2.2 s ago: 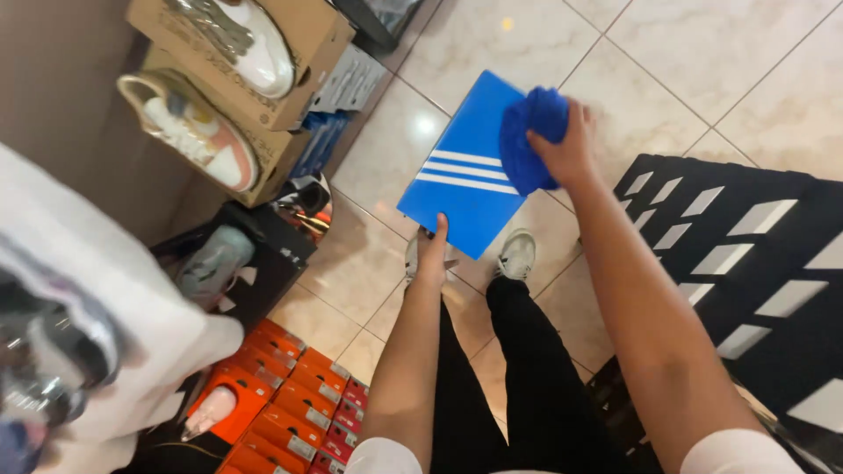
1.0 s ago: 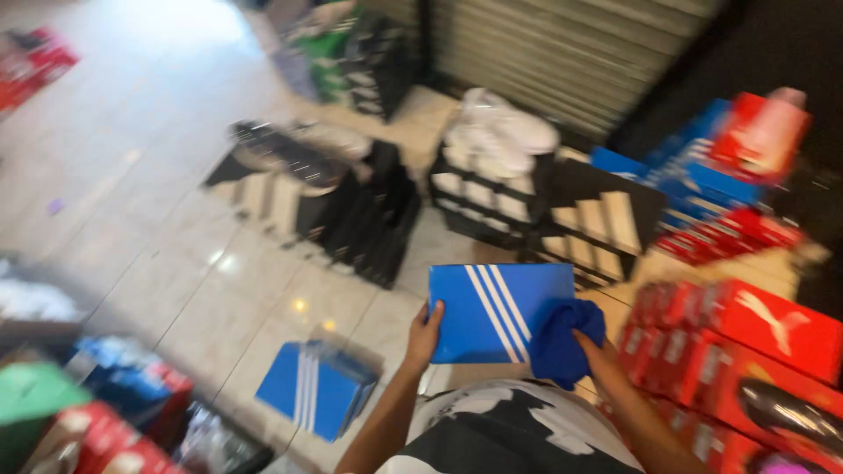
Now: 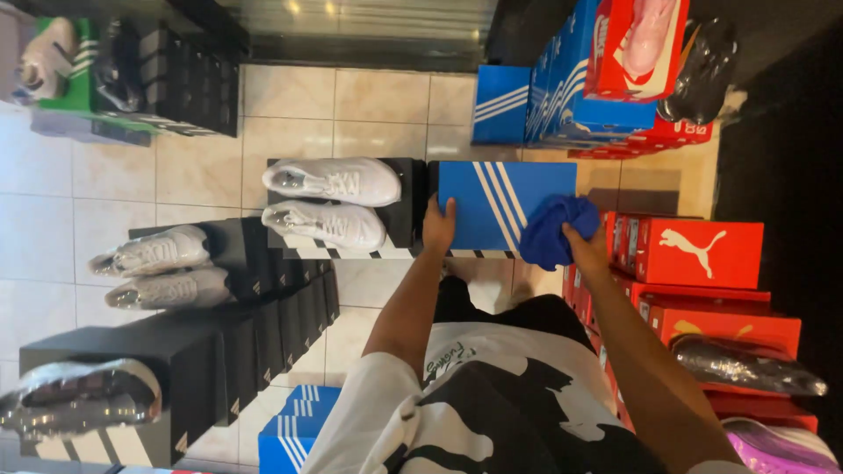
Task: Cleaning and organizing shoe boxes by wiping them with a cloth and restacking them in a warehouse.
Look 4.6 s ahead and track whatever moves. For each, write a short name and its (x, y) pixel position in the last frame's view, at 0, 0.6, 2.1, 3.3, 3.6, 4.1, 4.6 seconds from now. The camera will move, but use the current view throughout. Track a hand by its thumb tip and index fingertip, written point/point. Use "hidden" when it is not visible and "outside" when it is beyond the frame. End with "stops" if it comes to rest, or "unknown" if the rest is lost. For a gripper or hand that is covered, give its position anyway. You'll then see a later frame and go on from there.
blue cloth: (556, 230) (471, 210) (527, 157) (561, 188) (628, 248) (491, 243) (471, 295)
blue Adidas shoe box: (504, 207) (510, 204) (502, 194) (505, 205) (506, 200) (515, 199) (528, 200)
left hand: (451, 197)/(437, 191) (443, 203)/(434, 194) (441, 179)/(433, 175) (437, 190)/(429, 187) (441, 186)/(434, 183) (452, 185)/(441, 181) (457, 185)/(449, 183)
right hand: (561, 222)/(584, 209) (467, 219)/(452, 192) (518, 167)/(520, 128) (561, 182)/(571, 169) (623, 232)/(615, 229) (499, 213)/(483, 207) (458, 273)/(454, 275)

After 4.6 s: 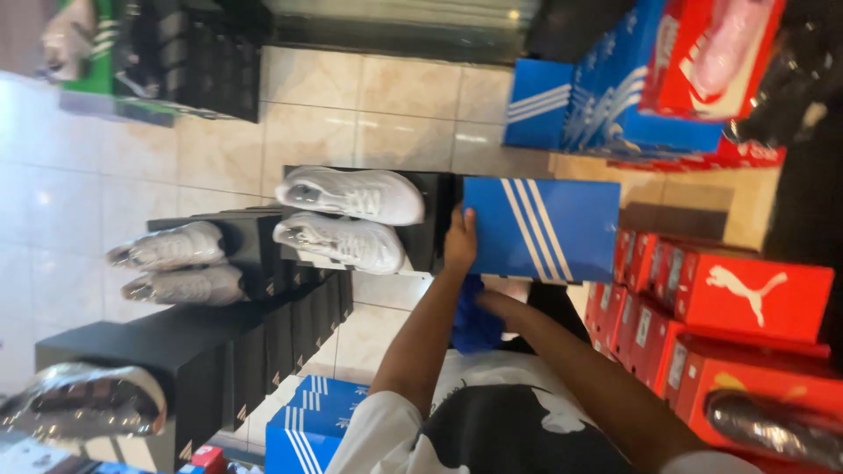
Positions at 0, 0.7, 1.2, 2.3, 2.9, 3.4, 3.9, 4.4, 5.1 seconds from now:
blue cloth: (474, 319) (466, 239) (489, 175) (463, 193) (554, 221) (551, 253) (524, 200) (539, 328) (505, 300)
blue Adidas shoe box: (540, 229) (554, 250) (558, 234) (551, 238) (551, 248) (560, 244) (555, 247) (544, 297) (534, 321)
left hand: (468, 208)/(462, 203) (482, 269)/(459, 260) (484, 203)/(477, 205) (472, 216)/(475, 225) (596, 251)/(587, 228) (484, 257)/(478, 253) (482, 257)/(476, 254) (465, 360)/(451, 338) (448, 369)/(446, 346)
right hand: (463, 296)/(459, 296) (575, 246)/(629, 177) (590, 232)/(610, 191) (582, 229)/(598, 186) (594, 228)/(609, 179) (576, 294)/(543, 284) (524, 199)/(510, 188) (560, 354)/(523, 338) (527, 334)/(494, 319)

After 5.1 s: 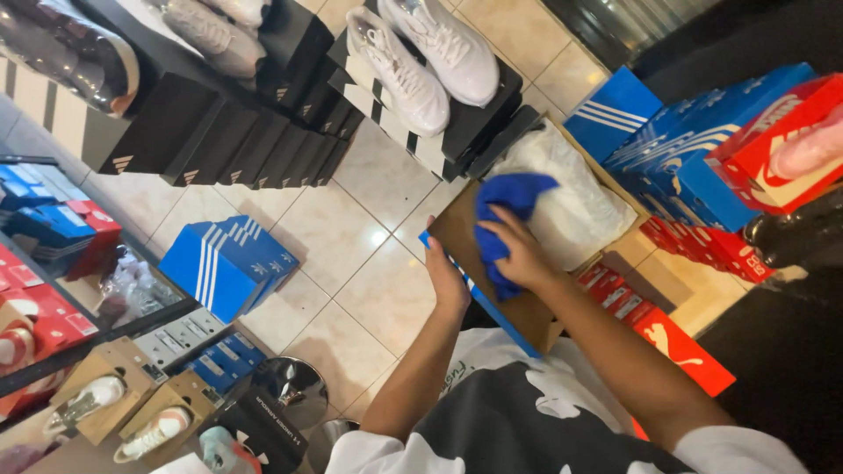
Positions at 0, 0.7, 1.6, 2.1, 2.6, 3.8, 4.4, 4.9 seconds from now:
blue cloth: (504, 221) (469, 232) (640, 269) (642, 221) (634, 144) (575, 162) (569, 148) (566, 181)
blue Adidas shoe box: (533, 237) (517, 232) (606, 179) (696, 77) (703, 19) (633, 90) (620, 99) (639, 98)
left hand: (431, 228)/(435, 217) (425, 221)/(428, 208) (531, 157)/(506, 137) (682, 19)/outside (663, 11)/(636, 6) (594, 95)/(592, 81) (586, 100)/(582, 84) (633, 85)/(636, 74)
right hand: (500, 263)/(484, 230) (484, 273)/(455, 252) (642, 211)/(635, 215) (682, 185)/(656, 178) (694, 104)/(665, 112) (605, 140)/(601, 155) (599, 137)/(593, 147) (576, 178)/(572, 176)

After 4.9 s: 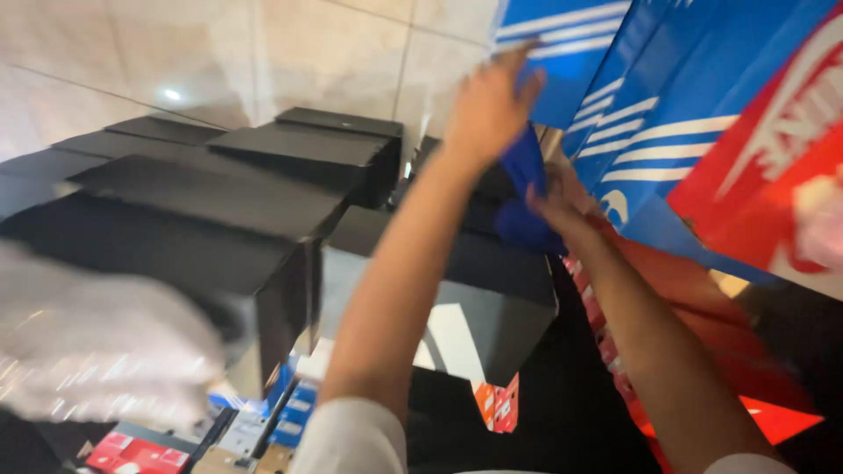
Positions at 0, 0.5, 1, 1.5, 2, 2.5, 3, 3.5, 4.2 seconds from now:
blue cloth: (526, 191) (574, 459) outside outside outside (241, 392) (236, 430) outside outside
blue Adidas shoe box: (220, 412) (220, 412) (220, 412) (220, 412) (220, 412) (226, 408) (213, 444) outside outside
left hand: (540, 76)/(541, 40) outside outside outside outside (240, 422)/(249, 421) (217, 461)/(234, 449) outside outside
right hand: (537, 187)/(535, 174) outside/(578, 467) outside outside outside (231, 392)/(233, 382) (222, 429)/(228, 412) outside outside

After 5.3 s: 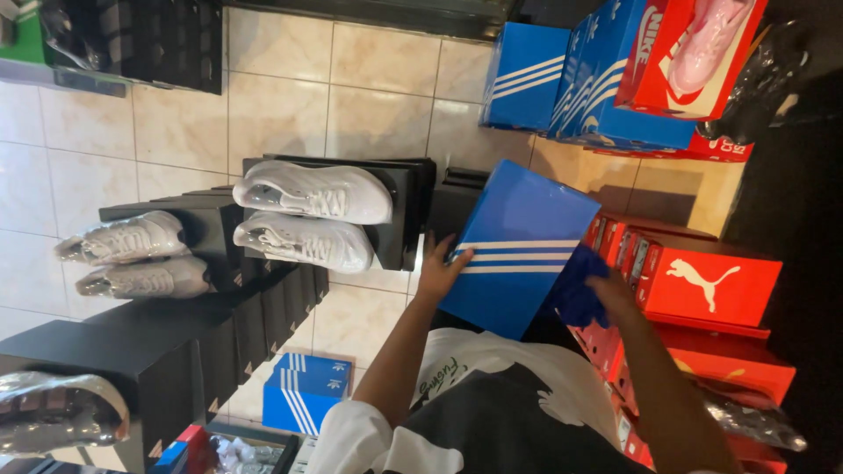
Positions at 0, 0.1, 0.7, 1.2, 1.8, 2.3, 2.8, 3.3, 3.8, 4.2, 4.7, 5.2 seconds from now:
blue cloth: (580, 287) (606, 278) (526, 232) (491, 205) (480, 198) (497, 217) (529, 184) (589, 212) (539, 283) (523, 328) (520, 301) (460, 321)
blue Adidas shoe box: (516, 253) (519, 250) (505, 249) (516, 260) (506, 251) (509, 246) (512, 252) (523, 243) (516, 234) (513, 230) (509, 257) (509, 256)
left hand: (471, 252)/(454, 237) (473, 252)/(461, 241) (441, 289)/(427, 292) (472, 286)/(442, 293) (464, 284)/(439, 293) (456, 282)/(435, 293) (459, 285)/(436, 293) (477, 272)/(449, 259) (473, 245)/(454, 254) (469, 238)/(449, 245) (549, 328)/(519, 299) (462, 319)/(466, 307)
right hand: (579, 283)/(588, 269) (615, 272)/(628, 257) (495, 268)/(483, 235) (461, 236)/(476, 224) (467, 219)/(470, 210) (476, 248)/(457, 229) (508, 187)/(513, 160) (588, 177)/(591, 180) (538, 258)/(551, 244) (519, 311)/(535, 291) (535, 300)/(499, 311) (531, 226)/(527, 157)

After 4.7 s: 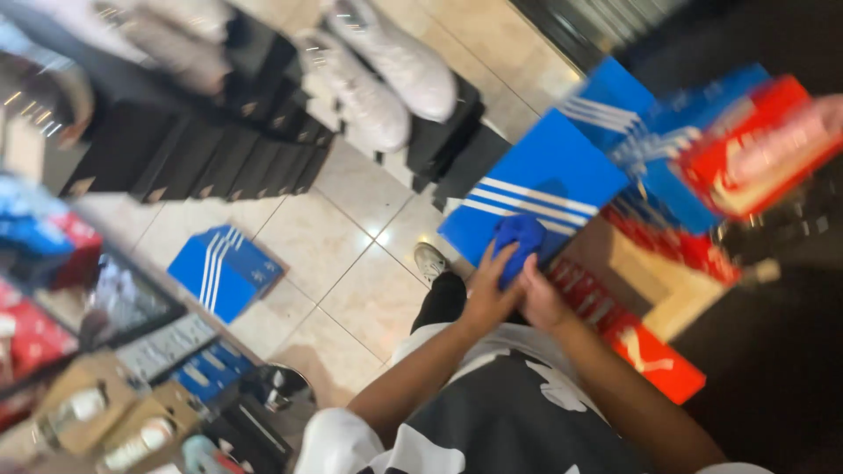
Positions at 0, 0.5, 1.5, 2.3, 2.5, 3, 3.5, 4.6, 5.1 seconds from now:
blue cloth: (518, 244) (440, 252) (444, 256) (613, 263) (620, 271) (601, 269) (553, 283) (431, 270) (451, 281)
blue Adidas shoe box: (533, 200) (523, 213) (528, 218) (580, 246) (585, 245) (576, 245) (557, 243) (532, 194) (535, 206)
left hand: (527, 281)/(518, 242) (446, 247)/(449, 247) (433, 261)/(439, 248) (636, 275)/(647, 260) (628, 302)/(653, 284) (610, 293)/(632, 280) (553, 306)/(573, 303) (463, 252)/(442, 216) (469, 230)/(456, 240)
right hand: (534, 246)/(492, 246) (554, 202)/(586, 144) (587, 186)/(610, 162) (625, 314)/(638, 296) (640, 311)/(643, 301) (635, 317)/(627, 300) (622, 312)/(619, 298) (602, 175)/(617, 160) (605, 189)/(607, 165)

